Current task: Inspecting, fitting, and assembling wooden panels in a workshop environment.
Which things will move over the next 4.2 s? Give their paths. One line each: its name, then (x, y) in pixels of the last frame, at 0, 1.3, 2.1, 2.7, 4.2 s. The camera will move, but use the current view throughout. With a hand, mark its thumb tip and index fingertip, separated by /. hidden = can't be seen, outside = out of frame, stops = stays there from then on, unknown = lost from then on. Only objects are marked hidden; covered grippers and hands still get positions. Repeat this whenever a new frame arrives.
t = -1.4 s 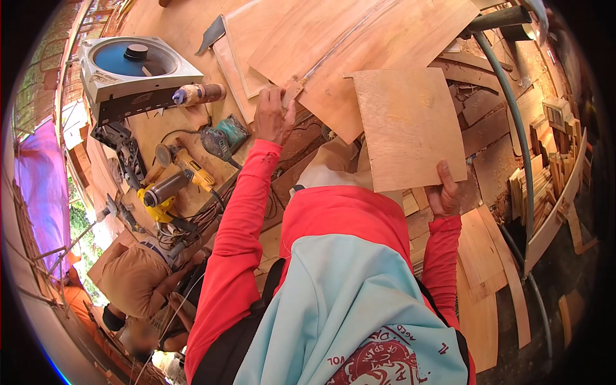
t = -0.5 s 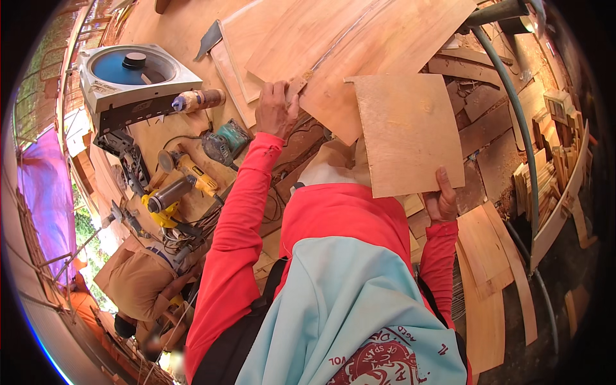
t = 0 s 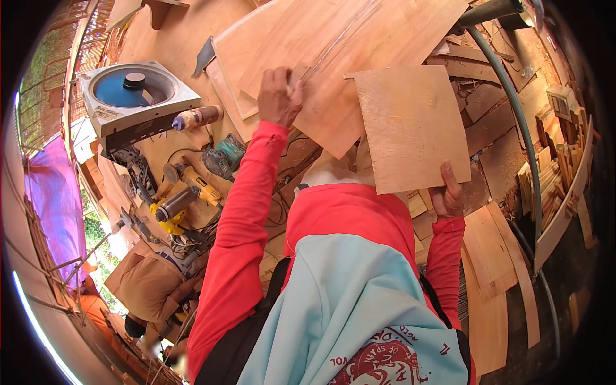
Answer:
small square plywood sheet: (412, 129) (410, 122) (387, 95) (390, 86) (425, 53)
small wooden block: (297, 75) (301, 85) (387, 80) (334, 48) (384, 8)
left hand: (300, 83)/(291, 75) (297, 92)/(289, 83) (382, 92)/(378, 79) (332, 56)/(326, 52) (380, 13)/(374, 9)
right hand: (446, 164)/(445, 147) (447, 156)/(447, 137) (423, 108)/(414, 96) (429, 99)/(419, 89) (464, 64)/(454, 58)

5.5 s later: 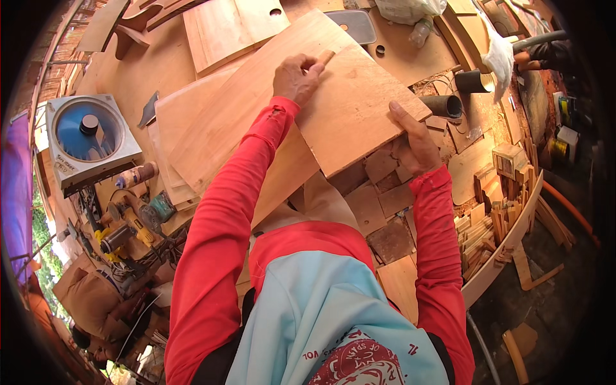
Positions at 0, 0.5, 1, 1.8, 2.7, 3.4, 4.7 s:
small square plywood sheet: (356, 110) (368, 147) (366, 158) (368, 169) (370, 166) (410, 102) (493, 76)
small wooden block: (323, 60) (223, 135) (266, 121) (269, 120) (232, 155) (194, 190) (311, 84)
left hand: (320, 66)/(314, 64) (223, 148)/(216, 141) (264, 131)/(258, 122) (268, 129)/(262, 119) (234, 160)/(228, 152) (197, 199)/(188, 194) (308, 94)/(304, 87)
right hand: (395, 101)/(382, 96) (414, 156)/(410, 143) (418, 173)/(409, 161) (414, 186)/(409, 170) (409, 189)/(405, 173) (483, 164)/(471, 131) (493, 103)/(488, 92)

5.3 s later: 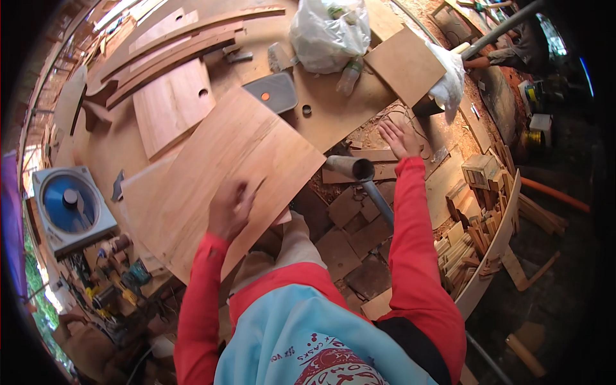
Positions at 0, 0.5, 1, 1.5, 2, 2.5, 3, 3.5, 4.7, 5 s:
small wooden block: (255, 186) (267, 192) (191, 279) (220, 325) (272, 341) (246, 341) hidden hidden (268, 310) (242, 325)
large wooden panel with dark grain streak: (223, 178) (223, 178) (226, 186) (219, 233) (228, 309) (244, 314) (242, 311) (242, 307) stops
left hand: (251, 193)/(246, 185) (264, 203)/(255, 194) (192, 281)/(196, 281) (222, 327)/(225, 322) (272, 340)/(278, 337) (254, 342)/(250, 341) (267, 313)/(267, 314) (251, 325)/(250, 324) (268, 309)/(267, 308) (249, 325)/(248, 324)
right hand: (401, 120)/(393, 120) (299, 187)/(300, 176) (299, 106)/(305, 113) (280, 131)/(283, 134) (218, 338)/(219, 331) (241, 341)/(244, 336) (246, 346)/(247, 337) (243, 349)/(245, 341) (244, 365)/(245, 357) (245, 354)/(244, 345)

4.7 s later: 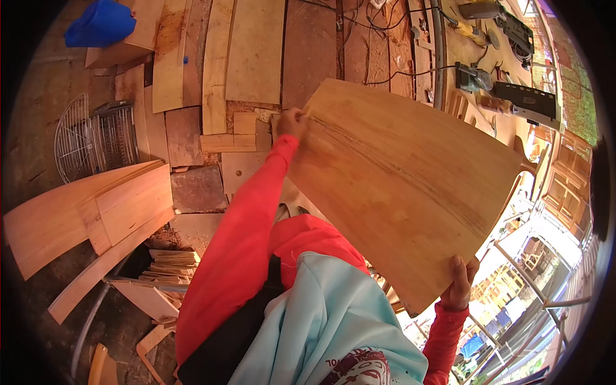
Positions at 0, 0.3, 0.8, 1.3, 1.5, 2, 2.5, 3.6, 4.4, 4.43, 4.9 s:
small wooden block: (305, 114) (376, 132) (442, 197) (438, 199) (339, 138) (310, 94) (316, 109) (273, 97) (392, 42) (384, 39) outside
large wooden panel with dark grain streak: (399, 178) (403, 179) (395, 172) (395, 170) (393, 179) (400, 180) (385, 162) (420, 157) (404, 147) (401, 148) (451, 146)
left hand: (309, 117)/(307, 115) (370, 141)/(368, 137) (425, 192)/(425, 183) (418, 191)/(416, 182) (336, 140)/(333, 137) (319, 106)/(316, 104) (319, 112)/(315, 111) (268, 101)/(273, 98) (390, 48)/(386, 49) (385, 45)/(382, 49) outside
right hand: (458, 259)/(453, 253) (445, 240)/(440, 230) (429, 224)/(418, 225) (435, 227)/(427, 221) (450, 243)/(444, 237) (447, 245)/(439, 237) (432, 217)/(423, 213) (439, 214)/(428, 207) (421, 207)/(425, 190) (421, 208)/(426, 191) (452, 206)/(470, 198)

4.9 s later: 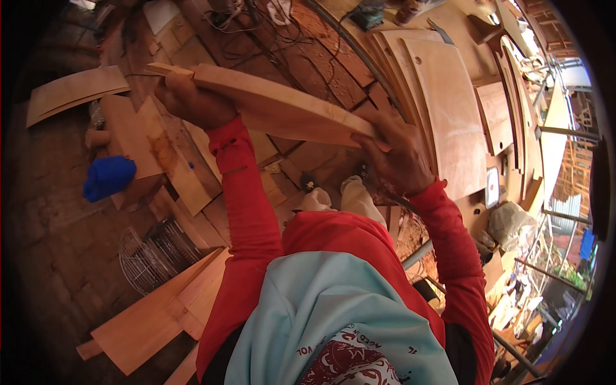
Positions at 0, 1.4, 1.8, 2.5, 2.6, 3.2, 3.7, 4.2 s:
small wooden block: (170, 70) (237, 178) (267, 185) (246, 191) (255, 187) (287, 129) (465, 81) (490, 81)
large wooden panel with dark grain streak: (287, 108) (321, 149) (322, 146) (314, 142) (318, 146) (375, 134) (471, 134) (482, 137)
left hand: (174, 75)/(187, 73) (240, 182)/(245, 175) (269, 184)/(279, 185) (250, 192)/(254, 194) (250, 191)/(255, 192) (279, 127)/(291, 127) (462, 77)/(457, 85) (491, 80)/(481, 84)
right hand: (364, 137)/(368, 116) (337, 163)/(336, 162) (319, 162)/(321, 163) (338, 161)/(335, 162) (352, 165)/(347, 166) (424, 215)/(416, 193) (453, 226)/(448, 206) (469, 209)/(456, 187)

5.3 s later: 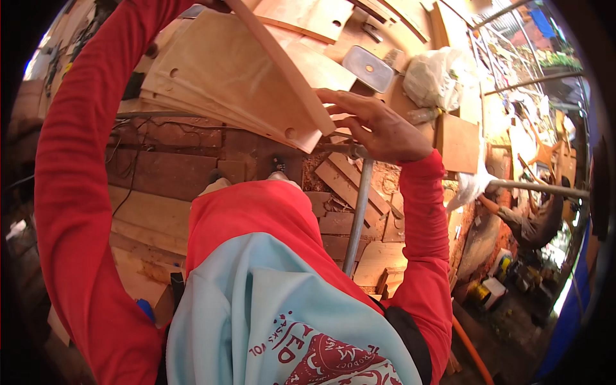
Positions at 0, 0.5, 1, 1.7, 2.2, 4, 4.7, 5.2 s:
small wooden block: hidden hidden hidden (200, 33) (154, 76) (149, 90) (120, 148) hidden
large wooden panel with dark grain streak: (281, 67) (296, 62) (299, 52) (289, 19) outside outside (226, 2) outside
left hand: outside outside outside (194, 39)/(204, 42) (150, 80)/(161, 78) (141, 99)/(159, 80) (120, 164)/(117, 120) unknown
right hand: (353, 124)/(323, 94) (369, 119)/(335, 85) (336, 141)/(337, 68) outside outside outside (372, 31)/(369, 22) (294, 35)/(285, 25)

